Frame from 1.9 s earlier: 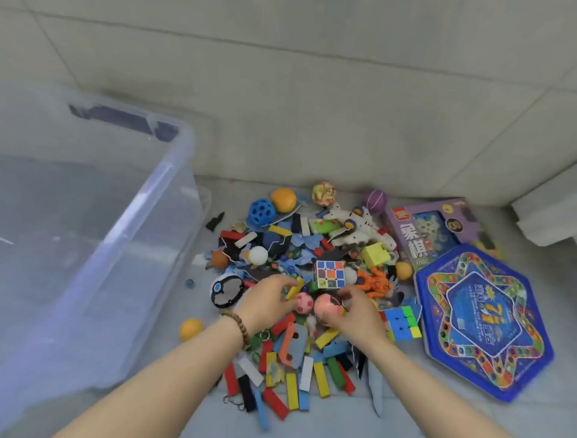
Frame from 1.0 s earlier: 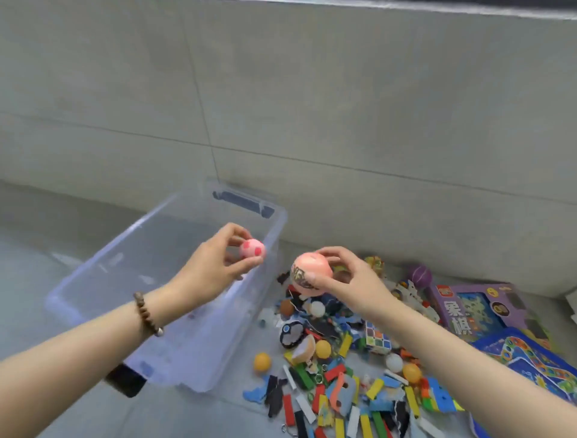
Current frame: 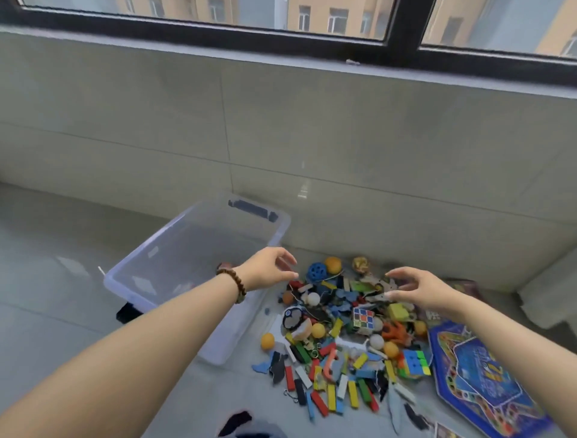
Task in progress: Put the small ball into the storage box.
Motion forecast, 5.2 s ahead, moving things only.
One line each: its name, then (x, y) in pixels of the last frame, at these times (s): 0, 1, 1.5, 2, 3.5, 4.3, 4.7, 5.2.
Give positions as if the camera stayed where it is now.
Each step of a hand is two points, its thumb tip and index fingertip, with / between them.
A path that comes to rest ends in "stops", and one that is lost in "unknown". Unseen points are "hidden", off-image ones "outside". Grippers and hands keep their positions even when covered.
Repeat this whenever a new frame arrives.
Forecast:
white-edged puzzle cube: (363, 320) (371, 318) (347, 288) (206, 264) (218, 327) stops
stickerless puzzle cube: (414, 363) (414, 363) (414, 321) (249, 244) (233, 307) stops
orange ping-pong ball: (267, 341) (267, 341) (267, 341) (267, 341) (279, 317) (338, 303) (334, 309) (329, 291)
orange ping-pong ball: (317, 331) (317, 331) (317, 331) (317, 331) (319, 329) (341, 312) (336, 316) (330, 292)
white ping-pong ball: (376, 323) (376, 323) (376, 323) (376, 323) (376, 323) (376, 323) (376, 323) (361, 320)
white ping-pong ball: (376, 341) (376, 341) (376, 341) (376, 341) (376, 341) (376, 341) (374, 339) (367, 333)
left hand: (299, 274)/(297, 263) (374, 329)/(369, 304) (356, 299)/(347, 276) (210, 273)/(197, 256) (288, 315)/(280, 309) (336, 292)/(348, 306) (334, 298)/(344, 314) (333, 284)/(331, 285)
right hand: (382, 298)/(381, 278) (388, 329)/(396, 307) (405, 325)/(423, 310) (244, 254)/(252, 233) (318, 336)/(319, 321) (370, 329)/(382, 314) (362, 334)/(379, 315) (358, 334)/(362, 316)

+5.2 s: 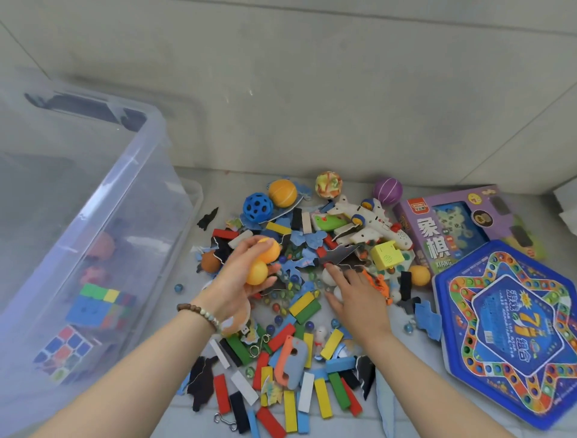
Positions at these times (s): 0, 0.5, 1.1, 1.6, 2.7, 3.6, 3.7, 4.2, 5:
orange ping-pong ball: (268, 250) (251, 269) (248, 275) (269, 339) (88, 272) (17, 305) stops
orange ping-pong ball: (256, 272) (227, 271) (265, 381) outside outside outside outside outside (330, 260)
orange ping-pong ball: (376, 315) (376, 315) (376, 315) (376, 382) (84, 264) (44, 245) stops
white ping-pong ball: (253, 253) (254, 248) (253, 245) (283, 321) outside hidden hidden hidden hidden
white ping-pong ball: (330, 276) (324, 272) (320, 270) (376, 332) outside hidden hidden hidden hidden
white ping-pong ball: (339, 294) (334, 286) (320, 293) (367, 358) outside hidden hidden hidden hidden
left hand: (273, 238)/(271, 237) (260, 251)/(249, 239) (264, 243)/(253, 238) (296, 324)/(286, 320) outside (281, 413)/(286, 387) (291, 417)/(298, 393) outside (344, 254)/(334, 249)
right hand: (326, 296)/(330, 270) (320, 292)/(322, 264) (316, 272)/(323, 257) (376, 333)/(386, 323) outside (338, 423)/(338, 402) outside/(330, 417) (361, 408)/(357, 400) (415, 289)/(420, 263)

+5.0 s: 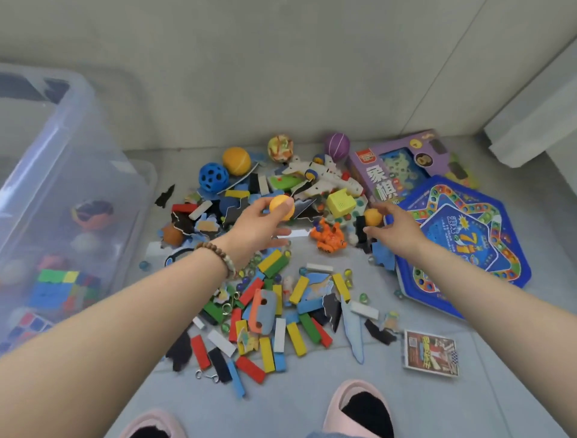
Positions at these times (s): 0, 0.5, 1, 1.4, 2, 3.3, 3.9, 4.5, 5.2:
orange ping-pong ball: (281, 208) (272, 198) (200, 175) (161, 182) outside (80, 243) stops
orange ping-pong ball: (373, 217) (373, 205) (212, 204) (174, 207) (18, 72) (98, 224) stops
blue ball with holes: (213, 178) (213, 178) (213, 178) (213, 181) outside hidden outside stops
yellow mini basketball: (236, 161) (236, 161) (236, 161) (231, 160) (90, 31) outside stops
black, white and orange capsule ball: (180, 257) (180, 257) (180, 257) (180, 257) (180, 257) (180, 257) (184, 264) (129, 188) outside
left hand: (291, 198)/(285, 199) (267, 184)/(283, 199) (192, 163)/(216, 175) (154, 166)/(171, 177) outside outside (203, 291)/(180, 234) (161, 201)/(144, 157) outside
right hand: (366, 227)/(369, 204) (367, 201)/(371, 184) (235, 170)/(242, 149) (199, 190)/(213, 167) outside outside/(11, 78) (229, 257)/(239, 249) (159, 183)/(160, 183) outside

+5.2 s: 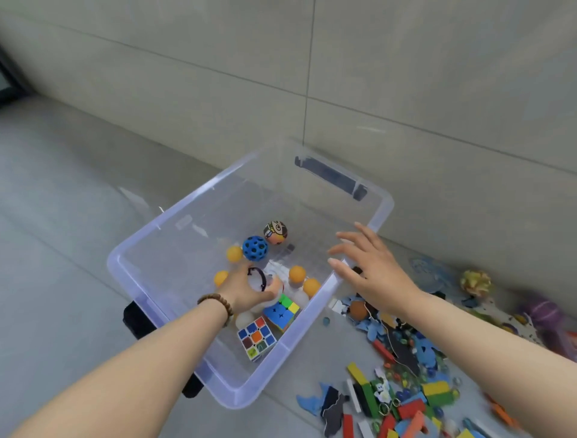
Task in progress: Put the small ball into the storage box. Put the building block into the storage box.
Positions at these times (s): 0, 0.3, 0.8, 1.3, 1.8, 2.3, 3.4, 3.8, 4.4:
orange and gray-blue flat toy: outside outside outside outside outside (425, 432) (440, 416) (436, 381) hidden
bunch of blue puzzle pieces and block: outside outside outside outside outside outside (503, 430) (476, 422) (440, 411)
left hand: (278, 289)/(258, 263) (330, 227)/(321, 212) (427, 399)/(412, 370) (430, 412)/(424, 395) (446, 407)/(442, 396) outside/(429, 410) (442, 371)/(466, 401) (436, 356)/(466, 389) (435, 390)/(431, 388)
right hand: (329, 258)/(324, 252) (388, 267)/(380, 229) (484, 422)/(482, 380) outside/(464, 413) outside/(469, 408) outside/(477, 420) (482, 403)/(480, 404) (479, 392)/(451, 379) (473, 408)/(467, 399)

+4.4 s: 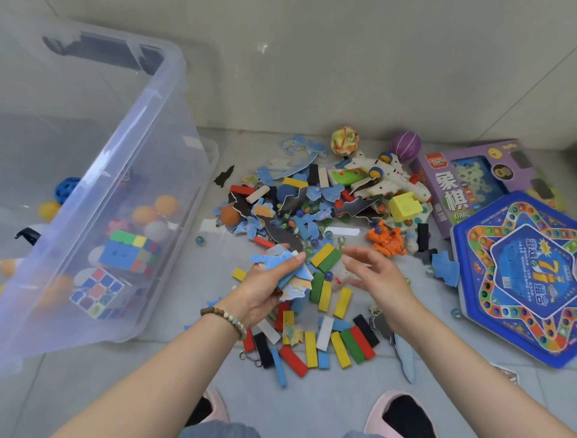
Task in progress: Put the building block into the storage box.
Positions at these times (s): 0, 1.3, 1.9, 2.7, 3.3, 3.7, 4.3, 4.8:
bunch of blue puzzle pieces and block: (284, 271) (273, 280) (270, 270) (265, 275) (264, 284) (264, 284) (253, 286) (256, 284)
small white and pink figurine: (341, 281) (302, 261) (291, 256) (282, 260) (281, 266) (279, 265) stops
bunch of green and yellow blocks: (325, 257) hidden hidden (329, 258) (333, 262) (330, 250) (323, 280) (318, 285)
left hand: (305, 256)/(301, 256) (294, 266)/(297, 271) (298, 257)/(297, 256) (287, 263)/(287, 269) (290, 270)/(284, 277) (284, 269)/(283, 274) (278, 271)/(278, 275) (283, 269)/(281, 275)
right hand: (341, 255)/(337, 250) (316, 243)/(294, 257) (323, 243)/(291, 251) (326, 260)/(321, 236) (328, 262)/(329, 246) (328, 253)/(333, 245) (309, 277)/(327, 264) (307, 289)/(319, 264)

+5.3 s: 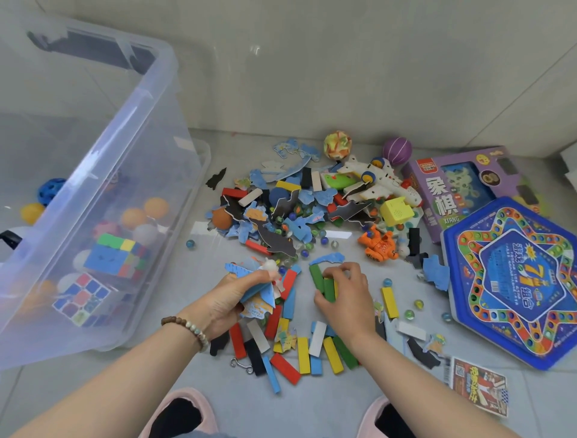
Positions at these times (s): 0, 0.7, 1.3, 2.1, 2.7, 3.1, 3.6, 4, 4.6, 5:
bunch of blue puzzle pieces and block: (253, 287) (122, 168) outside hidden hidden hidden hidden hidden hidden hidden
small white and pink figurine: (270, 271) (156, 136) hidden hidden hidden hidden hidden hidden hidden hidden
bunch of green and yellow blocks: (325, 283) (267, 160) hidden hidden hidden hidden hidden hidden hidden hidden
bunch of white, black and yellow blocks: hidden (226, 303) (226, 303) (226, 303) (234, 295) (233, 302) (237, 309) (241, 300) (237, 283) (277, 265)
pair of red and blue blocks: (288, 290) (288, 290) (288, 290) (288, 290) (287, 290) (287, 293) (302, 294) (305, 294) (295, 275) (295, 252)
left hand: (281, 276)/(276, 283) (172, 146)/(162, 144) outside (156, 130)/(168, 122) (248, 297)/(244, 271) (241, 313)/(244, 278) (251, 314)/(257, 286) (255, 302)/(255, 277) (243, 266)/(255, 274) (287, 242)/(313, 246)
right hand: (318, 286)/(324, 270) (250, 152)/(250, 145) outside/(4, 150) (238, 174)/(241, 162) (279, 284)/(285, 272) (275, 299)/(280, 273) (286, 304)/(294, 287) (292, 298)/(294, 284) (276, 266)/(280, 261) (282, 252)/(295, 239)

